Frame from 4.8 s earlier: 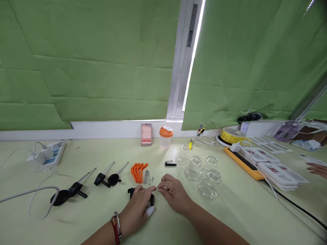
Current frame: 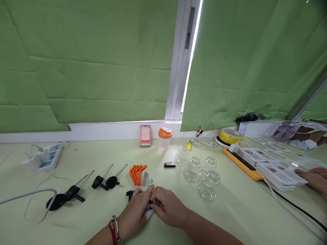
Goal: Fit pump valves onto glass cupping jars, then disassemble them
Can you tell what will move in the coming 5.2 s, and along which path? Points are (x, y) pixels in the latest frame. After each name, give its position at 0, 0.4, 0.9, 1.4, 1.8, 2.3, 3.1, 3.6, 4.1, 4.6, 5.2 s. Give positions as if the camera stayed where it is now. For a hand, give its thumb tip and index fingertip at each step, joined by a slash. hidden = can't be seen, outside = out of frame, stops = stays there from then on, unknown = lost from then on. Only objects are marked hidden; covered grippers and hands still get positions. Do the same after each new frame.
black L-shaped plastic pump part: (170, 166) (170, 166) (170, 166) (170, 166) (170, 166) (170, 166) (170, 166) (165, 166) (164, 177) (156, 196) (161, 201)
black L-shaped plastic pump part: (150, 203) (150, 197) (146, 195) (143, 208) (141, 201) (137, 209) hidden hidden hidden hidden hidden
small metal spring: (169, 163) (169, 163) (169, 163) (169, 163) (169, 163) (169, 163) (169, 163) hidden hidden hidden (158, 196)
left hand: (149, 207)/(158, 185) (149, 205)/(155, 193) (146, 196)/(149, 196) (141, 197)/(147, 197) (137, 190)/(142, 193) (140, 197)/(147, 196) (144, 203)/(152, 200) (145, 216)/(154, 194) (145, 216)/(154, 195) (148, 214)/(155, 197) (149, 208)/(160, 197)
right hand: (155, 206)/(152, 204) (153, 200)/(151, 197) (155, 202)/(150, 190) (149, 218)/(141, 213) (147, 218)/(140, 208) (144, 225)/(138, 206) (166, 180)/(161, 173) (165, 171)/(165, 161) (164, 184)/(164, 171) (159, 208)/(154, 190) (163, 202)/(160, 200)

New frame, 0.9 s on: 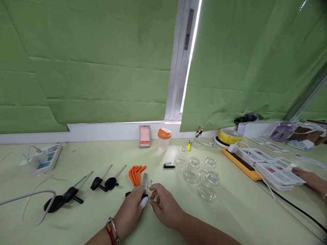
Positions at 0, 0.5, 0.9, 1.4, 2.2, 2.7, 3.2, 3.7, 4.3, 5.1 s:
black L-shaped plastic pump part: (169, 167) (169, 167) (169, 167) (169, 167) (169, 167) (165, 166) (164, 178) (156, 197) (161, 202) (147, 200)
black L-shaped plastic pump part: (145, 197) (142, 209) (140, 202) (136, 211) hidden hidden hidden hidden hidden hidden
small metal spring: (168, 164) (168, 164) (168, 164) (168, 164) (168, 164) hidden hidden hidden (158, 197) (157, 197)
left hand: (146, 197)/(149, 198) (140, 198)/(146, 198) (136, 191)/(142, 194) (140, 199)/(147, 197) (143, 205)/(151, 201) (144, 218)/(153, 195) (144, 218)/(153, 196) (148, 216)/(155, 198) (149, 209)/(159, 198) (151, 202)/(153, 200)
right hand: (154, 203)/(150, 191) (148, 219)/(141, 215) (147, 219)/(140, 210) (143, 227)/(137, 208) (165, 181)/(160, 174) (165, 171)/(165, 162) (164, 185)/(163, 172) (159, 209)/(154, 191) (163, 203)/(160, 201) (163, 199)/(155, 198)

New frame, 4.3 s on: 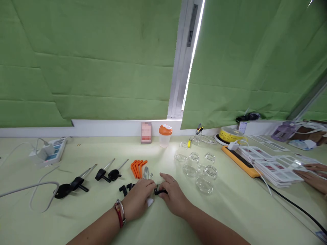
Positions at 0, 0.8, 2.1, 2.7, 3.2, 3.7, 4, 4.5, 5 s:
black L-shaped plastic pump part: (160, 192) (148, 189) (153, 190) stops
small metal spring: (158, 187) (157, 188) (161, 180) (158, 183) (159, 183) (161, 184) (162, 181) (168, 174) (167, 180)
left hand: (149, 199)/(159, 189) (151, 192)/(154, 190) (155, 195)/(155, 197) stops
right hand: (162, 194)/(160, 192) (163, 190)/(155, 189) (163, 181)/(160, 181) (160, 185)/(155, 183) (164, 183)/(162, 184) (164, 183)/(162, 185) (165, 178)/(162, 181) (172, 169)/(168, 173) (170, 179)/(167, 180)

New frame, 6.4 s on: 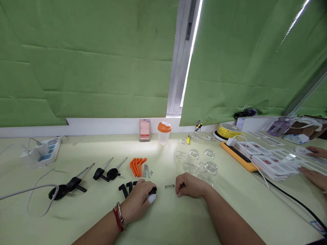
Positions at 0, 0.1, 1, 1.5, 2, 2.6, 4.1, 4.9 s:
small metal spring: (170, 186) (170, 187) (158, 189) hidden hidden (161, 193) (157, 183) (159, 187)
right hand: (180, 197)/(177, 195) (180, 196)/(177, 195) (159, 189)/(159, 189) (155, 191)/(155, 188) (155, 192)/(155, 190) (167, 194)/(165, 192) (162, 182)/(156, 183) (159, 187)/(157, 188)

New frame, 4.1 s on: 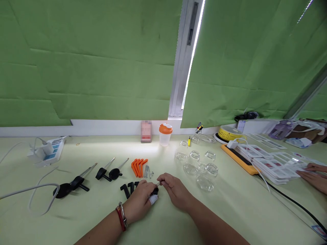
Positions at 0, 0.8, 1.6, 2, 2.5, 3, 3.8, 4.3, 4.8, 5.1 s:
bunch of black L-shaped pump parts: (129, 188) (129, 188) (129, 188) (129, 188) (129, 188) (129, 188) (136, 190) (149, 192) (149, 194) (151, 194)
left hand: (155, 196)/(154, 200) (155, 196)/(157, 198) (157, 195)/(156, 199) (158, 194)/(158, 197) (157, 194)/(156, 198) (154, 196)/(156, 197) (139, 207)/(145, 184) (156, 206)/(157, 180) (153, 214)/(156, 180) (153, 210)/(156, 180)
right hand: (163, 182)/(157, 183) (160, 187)/(158, 188) (157, 192)/(157, 190) (157, 193)/(156, 190) (157, 193)/(155, 194) (158, 194)/(156, 193) (159, 184)/(161, 184) (159, 185)/(159, 186) stops

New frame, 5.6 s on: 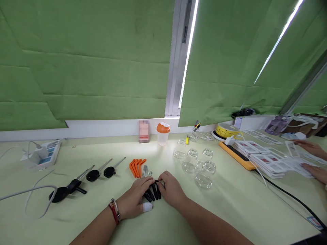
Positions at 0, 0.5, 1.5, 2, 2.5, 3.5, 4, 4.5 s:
black L-shaped plastic pump part: (158, 190) (156, 190) (160, 183) (167, 177) (171, 168) hidden hidden hidden
bunch of black L-shaped pump parts: (151, 193) (149, 191) (149, 188) (155, 179) (159, 170) (157, 165) stops
left hand: (149, 206)/(156, 182) (150, 199)/(153, 178) (140, 180)/(146, 173) (140, 180)/(146, 174) (148, 193)/(154, 180) (151, 193)/(152, 176) (149, 190)/(152, 173) (118, 167)/(113, 161)
right hand: (160, 182)/(159, 183) (157, 183)/(156, 185) (150, 223)/(144, 192) (155, 210)/(151, 182) (158, 190)/(156, 171) unknown

